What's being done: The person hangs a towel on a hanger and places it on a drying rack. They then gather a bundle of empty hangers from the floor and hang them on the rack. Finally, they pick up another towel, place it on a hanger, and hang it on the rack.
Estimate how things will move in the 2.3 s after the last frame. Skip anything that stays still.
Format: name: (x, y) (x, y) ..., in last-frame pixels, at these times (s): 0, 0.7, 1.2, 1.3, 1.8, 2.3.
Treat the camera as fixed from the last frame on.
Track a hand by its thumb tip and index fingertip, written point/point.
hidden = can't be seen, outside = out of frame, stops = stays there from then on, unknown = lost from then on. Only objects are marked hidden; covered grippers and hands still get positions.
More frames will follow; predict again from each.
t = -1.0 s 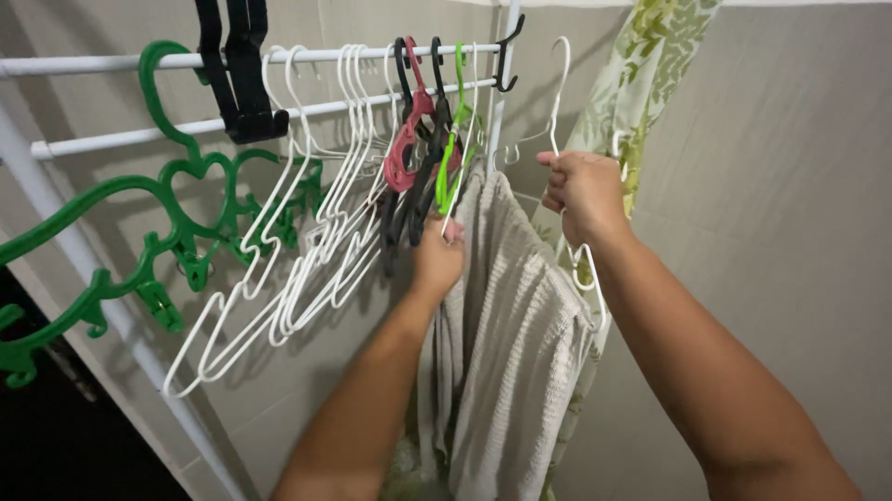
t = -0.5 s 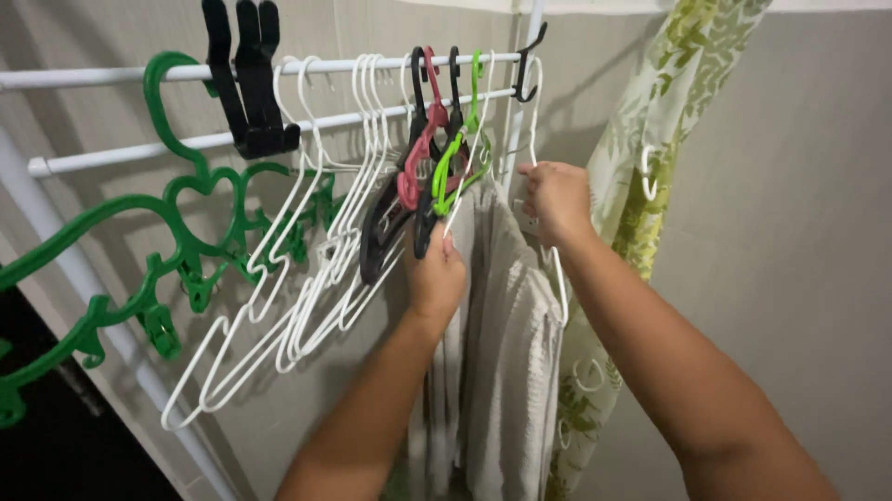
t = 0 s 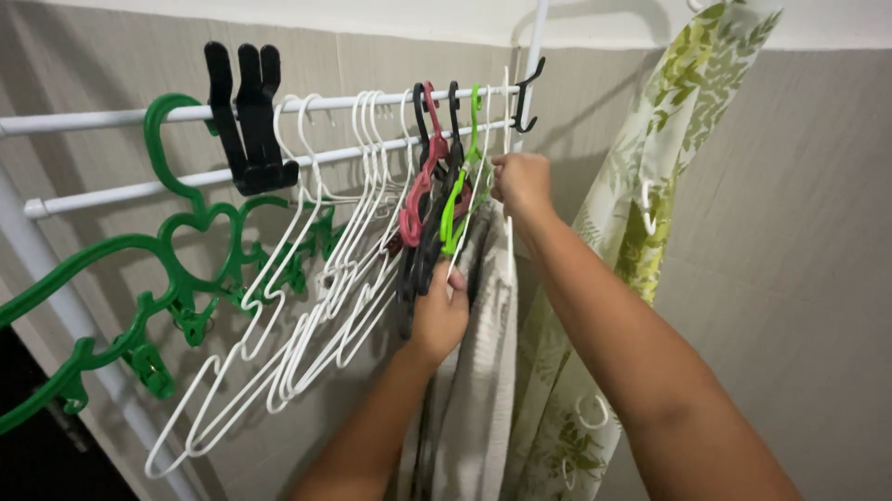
white plastic hanger: (507, 195) (481, 195) (473, 208) (473, 214) (468, 262) (468, 262)
beige ribbed towel: (485, 362) (481, 366) (472, 406) stops
white plastic hanger: (470, 209) (464, 201) (453, 212) (449, 217) (443, 259) (443, 259)
grey-beige towel: (436, 397) (438, 397) (434, 424) (433, 422) (421, 410) (421, 410)
left hand: (459, 280)/(455, 274) (471, 247)/(465, 254) (461, 272)/(438, 260) (462, 279)/(438, 263) (434, 384)/(406, 335) (391, 482)/(381, 426)
right hand: (501, 158)/(492, 166) (485, 156)/(484, 166) (467, 252)/(476, 222) (468, 279)/(479, 239) (469, 413)/(479, 348) outside/(448, 454)

